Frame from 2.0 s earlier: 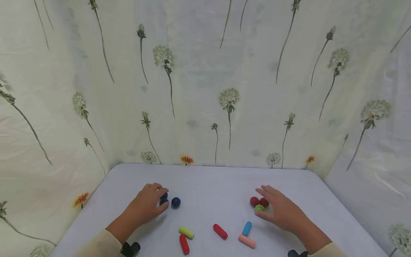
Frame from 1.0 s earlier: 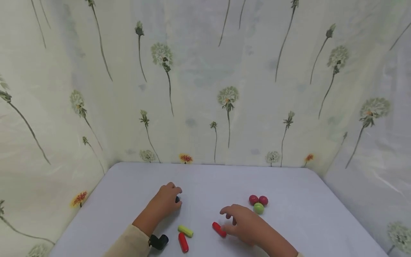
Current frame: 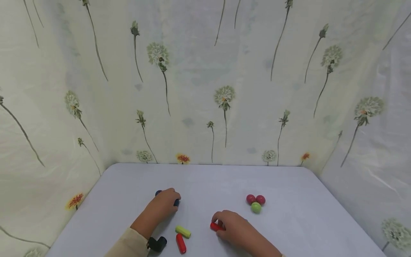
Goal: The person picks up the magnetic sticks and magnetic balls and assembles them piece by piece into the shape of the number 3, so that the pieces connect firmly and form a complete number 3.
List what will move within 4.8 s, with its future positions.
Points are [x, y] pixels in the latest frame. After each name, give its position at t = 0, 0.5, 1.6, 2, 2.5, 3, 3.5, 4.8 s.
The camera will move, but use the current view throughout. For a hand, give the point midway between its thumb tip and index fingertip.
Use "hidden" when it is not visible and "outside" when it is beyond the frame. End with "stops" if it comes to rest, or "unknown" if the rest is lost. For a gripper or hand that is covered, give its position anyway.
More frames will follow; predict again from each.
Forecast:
dark blue magnetic ball: [177, 203] [181, 204] [198, 211] stops
red magnetic stick: [216, 227] [216, 224] [213, 215] stops
left hand: [188, 202] [192, 205] [211, 212] stops
right hand: [222, 225] [222, 223] [220, 213] [219, 212] [219, 212] [225, 207] [246, 202] [263, 207]

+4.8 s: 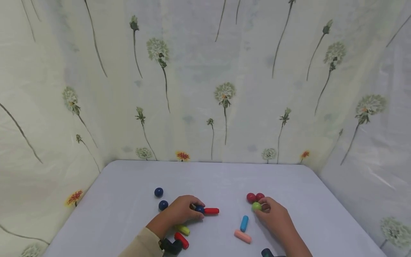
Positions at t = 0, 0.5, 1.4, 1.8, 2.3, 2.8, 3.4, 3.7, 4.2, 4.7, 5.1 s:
green magnetic ball: [256, 207] [250, 209] [231, 208] [223, 210] stops
right hand: [263, 205] [256, 206] [237, 205] [230, 208] [230, 208] [230, 207] [237, 202] [243, 204] [250, 210] [254, 215] [251, 217]

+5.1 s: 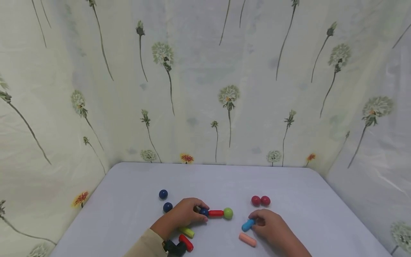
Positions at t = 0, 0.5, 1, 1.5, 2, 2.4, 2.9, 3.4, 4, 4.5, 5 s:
light blue magnetic stick: [249, 225] [244, 221] [244, 214] [243, 208] [235, 201] [231, 196] [225, 197] [225, 200] stops
right hand: [256, 220] [254, 219] [253, 215] [252, 209] [245, 201] [241, 197] [235, 199] [234, 200] stops

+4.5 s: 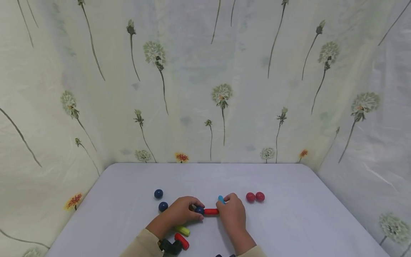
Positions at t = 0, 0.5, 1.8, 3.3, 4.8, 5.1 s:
right hand: [229, 199] [228, 201] [230, 198] [249, 193] [257, 193] [256, 193]

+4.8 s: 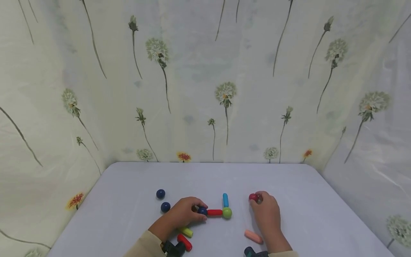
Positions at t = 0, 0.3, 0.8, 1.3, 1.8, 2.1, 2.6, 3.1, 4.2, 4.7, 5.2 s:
red magnetic ball: [253, 198] [252, 198] [250, 197] [245, 197] [234, 189] [229, 187] [226, 189] [225, 190] stops
right hand: [260, 194] [260, 194] [257, 194] [252, 193] [241, 185] [236, 183] [233, 185] [233, 186] [233, 187] [233, 187] [240, 183]

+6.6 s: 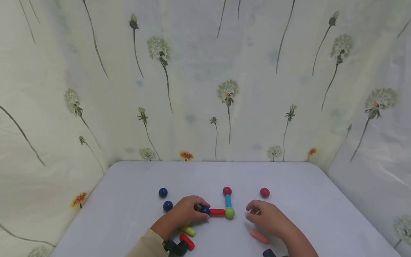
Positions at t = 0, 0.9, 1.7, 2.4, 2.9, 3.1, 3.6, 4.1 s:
pink magnetic stick: [259, 236] [259, 236] [259, 236] [257, 232] [252, 227] [250, 223] [244, 209] [242, 195]
right hand: [252, 211] [265, 205] [259, 217] [260, 229] [257, 224] [254, 218] [253, 209] [250, 196]

